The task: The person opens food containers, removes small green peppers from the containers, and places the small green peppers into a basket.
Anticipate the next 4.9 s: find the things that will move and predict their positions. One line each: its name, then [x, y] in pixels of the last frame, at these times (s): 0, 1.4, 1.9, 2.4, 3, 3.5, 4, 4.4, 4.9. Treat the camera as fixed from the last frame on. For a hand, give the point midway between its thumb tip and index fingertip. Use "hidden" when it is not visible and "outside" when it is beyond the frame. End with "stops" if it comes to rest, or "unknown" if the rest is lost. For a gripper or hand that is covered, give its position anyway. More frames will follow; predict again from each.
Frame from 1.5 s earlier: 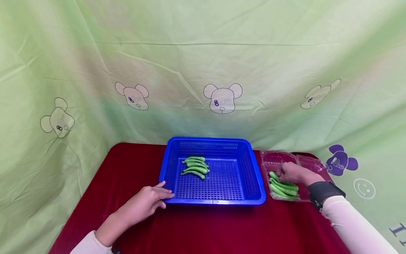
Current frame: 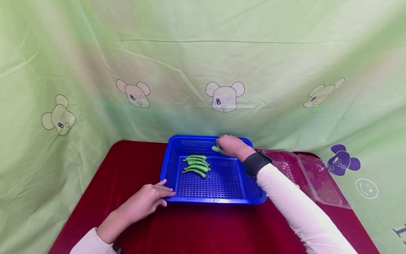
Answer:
small green pepper: [218, 150] [217, 161] stops
small green pepper: [279, 191] [279, 191] [279, 191] [276, 190] [276, 188] [270, 162] [233, 145] [214, 153] [215, 163]
right hand: [226, 151] [257, 148] [288, 187] [285, 194] [286, 193] [279, 167] [241, 149] [220, 157] [224, 164]

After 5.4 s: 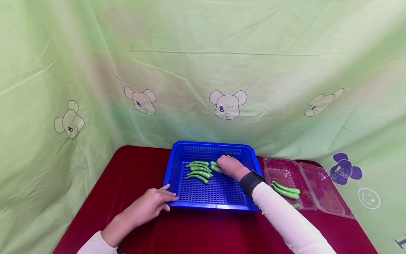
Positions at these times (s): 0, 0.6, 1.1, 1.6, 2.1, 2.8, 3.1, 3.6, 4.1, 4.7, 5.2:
small green pepper: [284, 204] [284, 204] [284, 204] [282, 202] [279, 196] [257, 158] [241, 155] [221, 159] [216, 172] [217, 173] [223, 174]
right hand: [225, 172] [245, 163] [288, 194] [287, 203] [288, 196] [260, 158] [243, 154] [224, 162] [223, 174] [225, 175] [247, 157]

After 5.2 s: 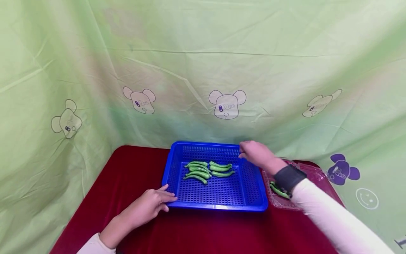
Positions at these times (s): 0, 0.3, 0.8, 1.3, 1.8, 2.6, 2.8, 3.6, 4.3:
small green pepper: [284, 188] [284, 188] [284, 188] [283, 187] [282, 188] [267, 161] [258, 153] [222, 165] [219, 178]
right hand: [246, 157] [280, 162] [289, 189] [289, 193] [289, 193] [274, 166] [265, 158] [230, 169] [228, 177]

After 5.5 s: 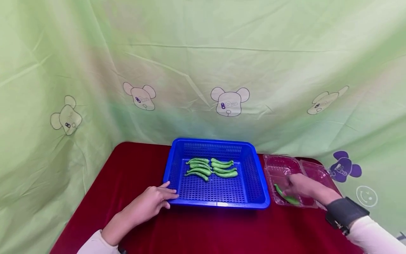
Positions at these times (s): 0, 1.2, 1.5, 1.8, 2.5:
small green pepper: [287, 197] [276, 162] [252, 159] [232, 165] [220, 181]
right hand: [291, 194] [281, 165] [257, 162] [240, 167] [229, 182]

